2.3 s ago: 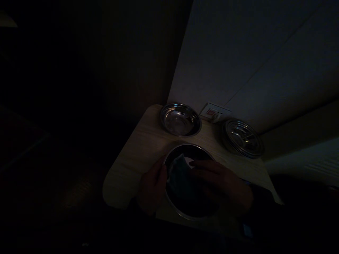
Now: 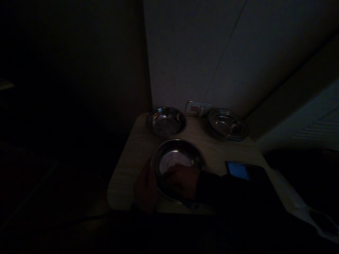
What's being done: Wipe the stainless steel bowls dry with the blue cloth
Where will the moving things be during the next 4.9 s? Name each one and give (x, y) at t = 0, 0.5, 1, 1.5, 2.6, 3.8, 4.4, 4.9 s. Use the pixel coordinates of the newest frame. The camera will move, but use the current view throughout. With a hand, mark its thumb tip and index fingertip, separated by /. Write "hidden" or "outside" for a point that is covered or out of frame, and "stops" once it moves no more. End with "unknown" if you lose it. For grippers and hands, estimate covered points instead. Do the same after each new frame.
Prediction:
large stainless steel bowl: (179, 170) (184, 172) (186, 171) (185, 167) (188, 164) (192, 164) (185, 159) (185, 159)
blue cloth: (171, 183) (197, 184) (200, 185) (204, 186) (190, 184) (190, 187) (175, 184) (176, 181)
left hand: (151, 167)/(152, 158) (155, 175)/(154, 162) (157, 177)/(155, 164) (160, 175)/(156, 162) (159, 170)/(156, 163) (162, 166)/(160, 161) (158, 162)/(158, 158) (158, 162)/(157, 158)
right hand: (173, 185)/(169, 186) (202, 194)/(194, 184) (203, 202)/(194, 190) (211, 198)/(203, 184) (188, 190)/(183, 182) (186, 192)/(181, 184) (178, 188)/(174, 185) (176, 190)/(173, 186)

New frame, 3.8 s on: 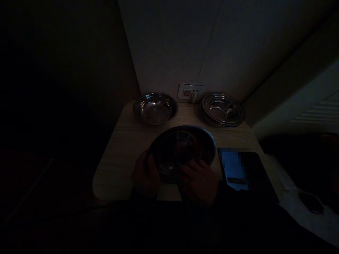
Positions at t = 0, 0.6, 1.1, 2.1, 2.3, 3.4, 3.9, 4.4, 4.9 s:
large stainless steel bowl: (181, 154) (174, 148) (174, 148) (179, 153) (177, 152) (172, 147) (173, 146) (172, 147) (178, 148)
blue cloth: (180, 176) (163, 175) (165, 171) (175, 185) (180, 187) (162, 178) (167, 175) (165, 174) (178, 168)
left hand: (148, 156)/(147, 151) (144, 153)/(145, 149) (143, 152)/(144, 148) (147, 155)/(147, 149) (147, 155)/(147, 149) (143, 150)/(144, 147) (143, 150)/(144, 146) (142, 148)/(145, 145) (146, 150)/(150, 146)
right hand: (176, 181)/(171, 174) (166, 178)/(162, 175) (164, 180)/(161, 176) (173, 179)/(169, 173) (175, 180)/(171, 175) (164, 180)/(162, 176) (167, 180)/(165, 177) (165, 178)/(162, 176) (176, 180)/(172, 177)

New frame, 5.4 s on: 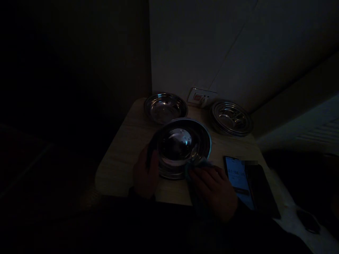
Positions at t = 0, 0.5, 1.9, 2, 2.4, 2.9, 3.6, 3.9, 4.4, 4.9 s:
large stainless steel bowl: (180, 148) (181, 149) (183, 152) (183, 151) (180, 150) (182, 151) (186, 153) (181, 151) stops
blue cloth: (193, 171) (190, 172) (187, 171) (177, 171) (173, 173) (178, 175) (181, 175) (172, 173) (184, 172) (188, 164)
right hand: (193, 181)/(187, 172) (191, 182)/(185, 174) (179, 171)/(177, 171) (177, 171)/(175, 170) (175, 171)/(173, 169) (178, 175)/(175, 173) (181, 177)/(177, 175) (179, 176)/(175, 172) (182, 175)/(179, 174) (186, 170)/(182, 169)

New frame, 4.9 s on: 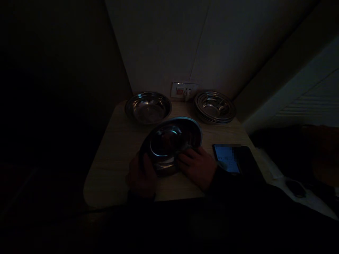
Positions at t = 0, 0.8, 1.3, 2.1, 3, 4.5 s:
large stainless steel bowl: (171, 146) (162, 139) (162, 140) (165, 140) (167, 143) (170, 144)
blue cloth: (180, 159) (194, 171) (196, 168) (166, 161) (171, 158) (165, 166)
left hand: (143, 155)/(141, 151) (135, 153)/(131, 148) (134, 150)/(131, 145) (137, 148)/(139, 146) (139, 141)/(144, 143) (139, 151)/(140, 146)
right hand: (177, 166)/(174, 165) (200, 165)/(194, 154) (202, 165)/(198, 153) (164, 173)/(161, 170) (167, 173)/(163, 170) (162, 175)/(161, 173)

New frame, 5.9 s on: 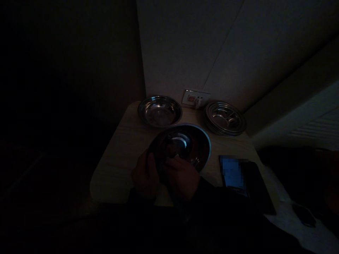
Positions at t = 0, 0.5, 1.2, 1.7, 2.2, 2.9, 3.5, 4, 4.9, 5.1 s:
blue cloth: (168, 178) (163, 176) (183, 167) (173, 168) (192, 160) (186, 166) (168, 169) (169, 170) (181, 169) (176, 167)
left hand: (149, 155)/(149, 149) (148, 155)/(148, 150) (149, 155)/(148, 150) (148, 154)/(149, 149) (148, 151)/(149, 146) (149, 153)/(149, 147) (149, 155)/(149, 149) (148, 155)/(148, 149) (149, 147)/(152, 148) (150, 147)/(154, 147)
right hand: (167, 173)/(164, 171) (166, 169)/(164, 168) (179, 171)/(175, 169) (172, 168)/(167, 163) (190, 173)/(184, 165) (177, 179)/(173, 175) (171, 178)/(167, 172) (172, 180)/(169, 174) (176, 183)/(172, 180) (171, 180)/(168, 176)

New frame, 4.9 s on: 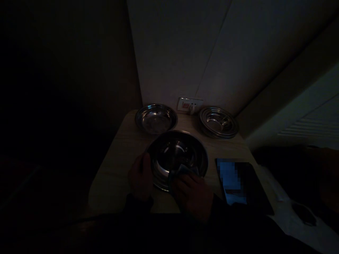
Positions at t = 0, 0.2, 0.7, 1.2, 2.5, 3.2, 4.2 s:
large stainless steel bowl: (177, 160) (175, 158) (172, 151) (171, 152) (169, 153) (172, 153) (172, 153)
blue cloth: (179, 174) (174, 172) (187, 164) (177, 168) (160, 188) (189, 163) (189, 164)
left hand: (147, 154)/(150, 154) (147, 154)/(152, 154) (149, 155)/(150, 152) (146, 157)/(147, 156) (147, 159)/(147, 157) (147, 157)/(148, 158) (156, 155)/(152, 149)
right hand: (174, 188)/(171, 185) (169, 186)/(166, 182) (184, 177)/(179, 174) (174, 181)/(169, 180) (161, 180)/(157, 174) (179, 181)/(175, 180) (186, 181)/(179, 178)

